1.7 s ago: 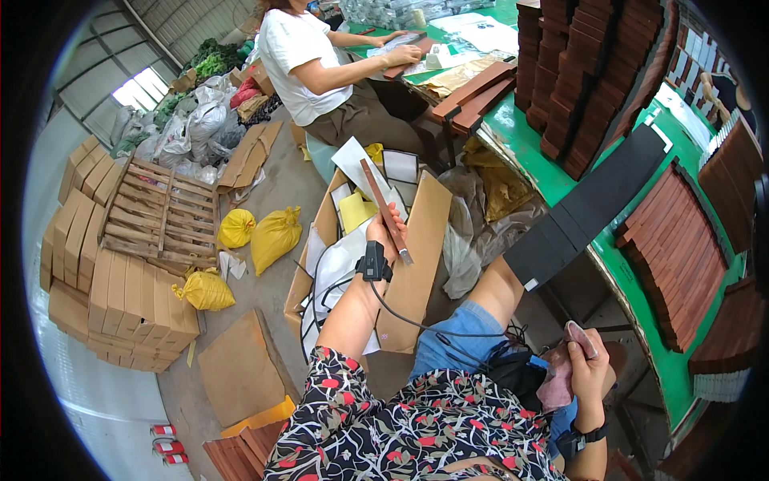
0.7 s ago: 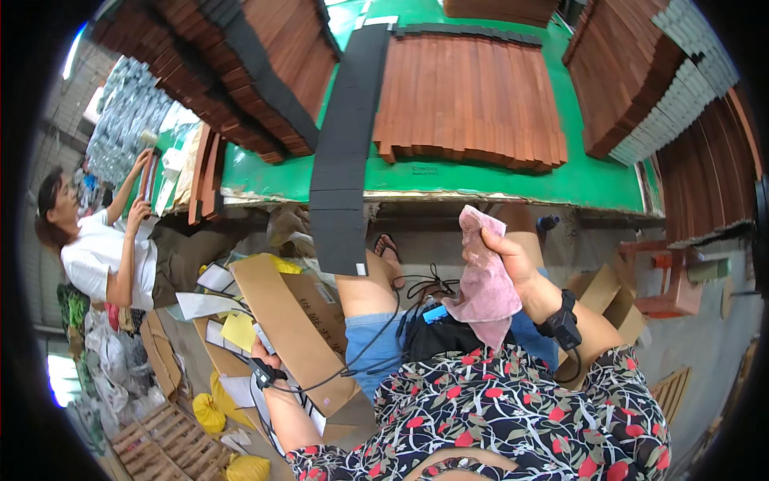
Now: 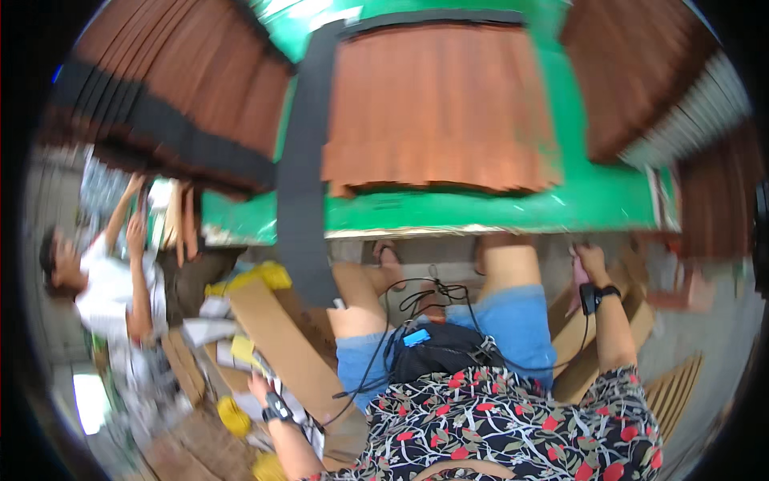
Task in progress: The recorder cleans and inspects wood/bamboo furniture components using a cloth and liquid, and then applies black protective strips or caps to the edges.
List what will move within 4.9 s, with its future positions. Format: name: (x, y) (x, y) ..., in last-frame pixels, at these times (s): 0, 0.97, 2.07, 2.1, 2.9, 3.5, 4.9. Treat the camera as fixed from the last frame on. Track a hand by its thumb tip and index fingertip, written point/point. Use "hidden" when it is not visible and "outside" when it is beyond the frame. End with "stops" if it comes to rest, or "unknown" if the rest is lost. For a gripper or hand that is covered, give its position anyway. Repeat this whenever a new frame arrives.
pink cloth: (578, 279) hidden (586, 365) (575, 378) (385, 317) (408, 352) (439, 334)
small plastic bottle of dark liquid: hidden hidden (546, 319) (531, 329) (390, 354) (405, 370) (358, 328)
blue bottle cap: hidden hidden (582, 319) (572, 332) (391, 357) (402, 395) hidden
left hand: (248, 368)/(252, 367) (262, 416)/(247, 422) (489, 355)/(490, 314) (492, 355)/(487, 307) (413, 371)/(405, 317) (406, 406)/(422, 348) (383, 353)/(356, 299)
right hand: (577, 247)/(577, 250) (523, 240)/(526, 235) (586, 338)/(585, 313) (571, 347)/(567, 324) (402, 367)/(372, 345) (425, 391)/(373, 394) (414, 297)/(404, 262)

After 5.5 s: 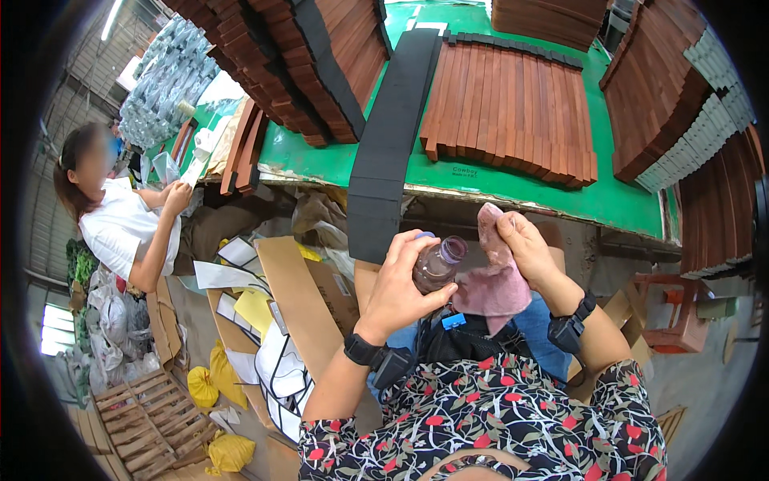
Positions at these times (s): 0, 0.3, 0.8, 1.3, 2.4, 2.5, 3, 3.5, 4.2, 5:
pink cloth: (495, 279) (497, 278) (484, 280) (489, 277) (485, 277) (485, 278) (486, 279) (489, 276) (483, 264) (528, 220)
small plastic bottle of dark liquid: (436, 267) (443, 266) (443, 261) (444, 255) (437, 256) (438, 256) (439, 258) (433, 267) (436, 283) (442, 278)
blue bottle cap: (425, 236) (429, 237) (427, 234) (423, 228) (417, 231) (417, 231) (418, 233) hidden hidden (469, 257)
left hand: (452, 289)/(435, 241) (452, 290)/(439, 242) (452, 284)/(439, 237) (442, 272)/(434, 231) (438, 274)/(427, 234) (437, 274)/(427, 233) (444, 277)/(430, 236) (450, 292)/(437, 239) (450, 322)/(447, 256) (454, 308)/(445, 255)
right hand: (498, 218)/(487, 221) (499, 220)/(487, 228) (480, 258)/(471, 226) (487, 250)/(475, 226) (483, 246)/(468, 230) (483, 246)/(467, 229) (484, 248)/(470, 223) (496, 233)/(489, 200) (460, 276)/(447, 242) (482, 268)/(473, 240)

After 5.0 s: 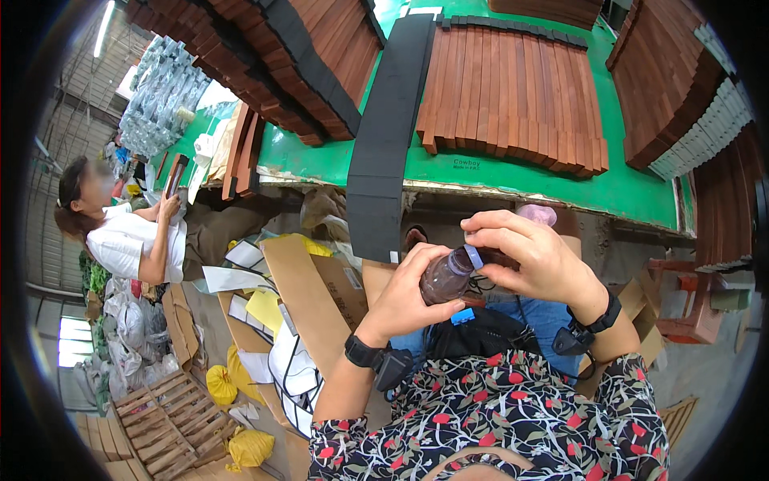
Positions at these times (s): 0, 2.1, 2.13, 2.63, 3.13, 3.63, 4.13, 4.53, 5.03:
curved reddish-brown wooden slat: (285, 317) (285, 317) (285, 317) (285, 317) (285, 317) (285, 317) (285, 317) (281, 324) (277, 332)
pink cloth: (535, 216) (566, 294) (579, 294) (642, 315) hidden hidden hidden (601, 306) (574, 288)
small plastic bottle of dark liquid: (447, 277) (516, 252) (531, 246) (617, 279) hidden hidden hidden hidden hidden
blue bottle cap: (473, 256) (554, 245) (572, 243) (626, 272) hidden hidden hidden hidden hidden
left hand: (460, 307)/(450, 252) (432, 271)/(439, 187) (392, 251)/(434, 183) (383, 254)/(411, 229) (356, 319)/(362, 305) (342, 355)/(345, 344) (251, 347)/(260, 361) (288, 308)/(303, 295) (260, 330)/(270, 325)
right hand: (487, 267)/(476, 239) (536, 268)/(546, 233) (555, 261)/(567, 228) (620, 277)/(630, 268) (578, 289)/(580, 282) (585, 289)/(587, 283) (592, 267)/(594, 262) (614, 279)/(613, 269) (581, 274)/(577, 249)

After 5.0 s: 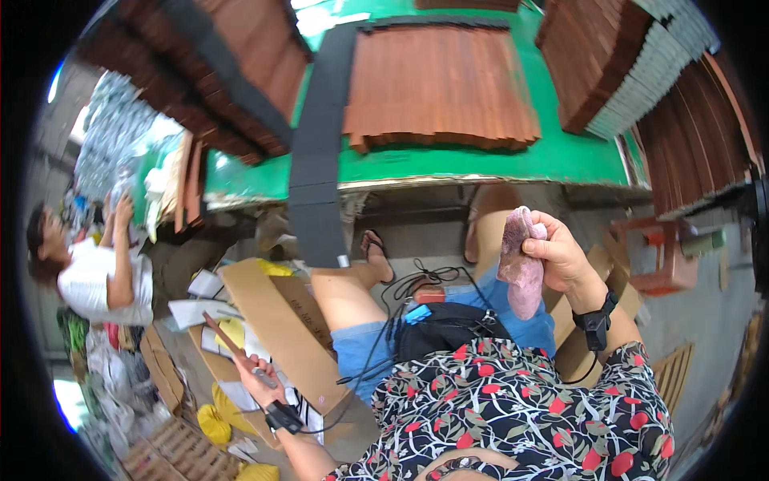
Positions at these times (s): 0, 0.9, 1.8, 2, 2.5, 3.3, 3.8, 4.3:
curved reddish-brown wooden slat: (240, 354) (295, 293) (315, 289) (319, 288) (326, 288) (328, 296) (342, 282) (342, 269)
pink cloth: (520, 262) (381, 327) (385, 330) (392, 321) (377, 298) (369, 283) (365, 290) (392, 293)
left hand: (232, 357)/(241, 350) (305, 328)/(315, 286) (316, 318)/(330, 280) (320, 313)/(336, 279) (329, 306)/(342, 275) (322, 323)/(353, 301) (336, 305)/(358, 279) (340, 301)/(364, 271)
right hand: (524, 247)/(518, 223) (396, 378)/(356, 395) (386, 365)/(348, 369) (395, 370)/(357, 377) (375, 331)/(341, 330) (372, 326)/(340, 332) (373, 328)/(345, 330) (389, 366)/(363, 369)

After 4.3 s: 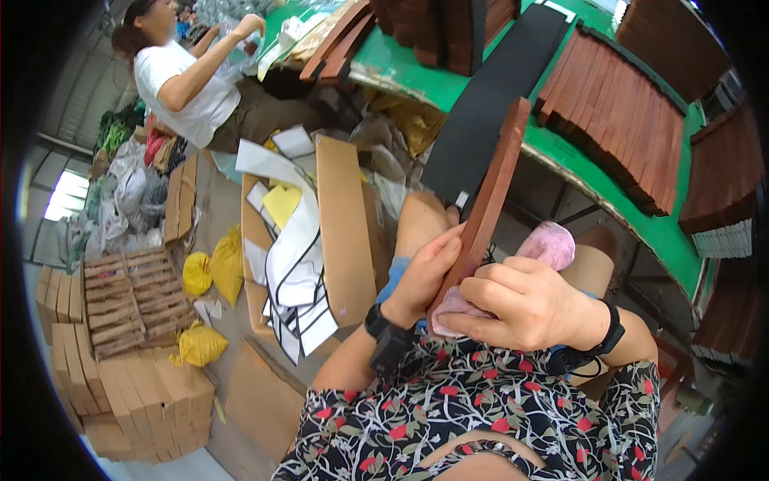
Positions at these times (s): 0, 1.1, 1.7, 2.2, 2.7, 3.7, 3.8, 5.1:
curved reddish-brown wooden slat: (487, 210) (476, 246) (475, 247) (470, 251) (469, 251) (463, 246) (463, 246) (449, 217)
pink cloth: (529, 259) (560, 182) (573, 192) (572, 192) (570, 194) (544, 189) (543, 195) (469, 301)
left hand: (459, 238)/(484, 226) (437, 272)/(470, 253) (439, 271)/(474, 259) (440, 274)/(476, 269) (433, 293)/(477, 270) (440, 266)/(472, 258) (440, 267)/(472, 260) (422, 240)/(447, 220)
right hand: (476, 324)/(456, 314) (551, 171)/(539, 154) (553, 174)/(536, 158) (555, 175)/(535, 160) (559, 171)/(539, 158) (540, 180)/(516, 171) (537, 183)/(513, 175) (483, 300)/(448, 290)

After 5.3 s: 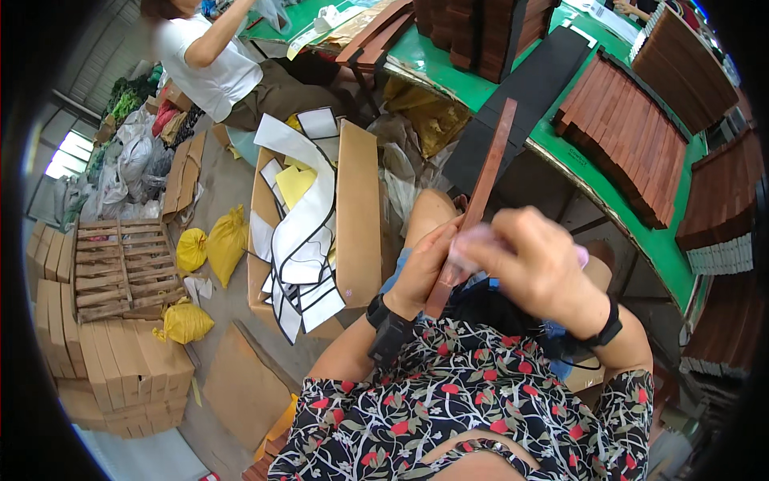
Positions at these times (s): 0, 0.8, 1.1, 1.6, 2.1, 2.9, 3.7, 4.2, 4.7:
curved reddish-brown wooden slat: (477, 207) (491, 209) (487, 203) (470, 201) (467, 198) (473, 205) (434, 173) (445, 171) (390, 152)
pink cloth: (481, 249) (473, 271) (498, 278) (535, 276) (521, 273) (506, 229) (505, 267) (482, 258) (470, 263)
left hand: (450, 221)/(478, 213) (461, 221)/(493, 219) (457, 211)/(487, 213) (445, 214)/(471, 215) (447, 209)/(470, 202) (451, 210)/(476, 206) (424, 212)/(442, 178) (428, 212)/(438, 184) (382, 181)/(401, 156)
right hand: (489, 266)/(470, 244) (482, 279)/(468, 274) (493, 253)/(476, 246) (530, 198)/(501, 188) (519, 213)/(500, 198) (494, 259)/(477, 241) (503, 235)/(494, 214) (471, 260)/(457, 230) (473, 274)/(457, 252)

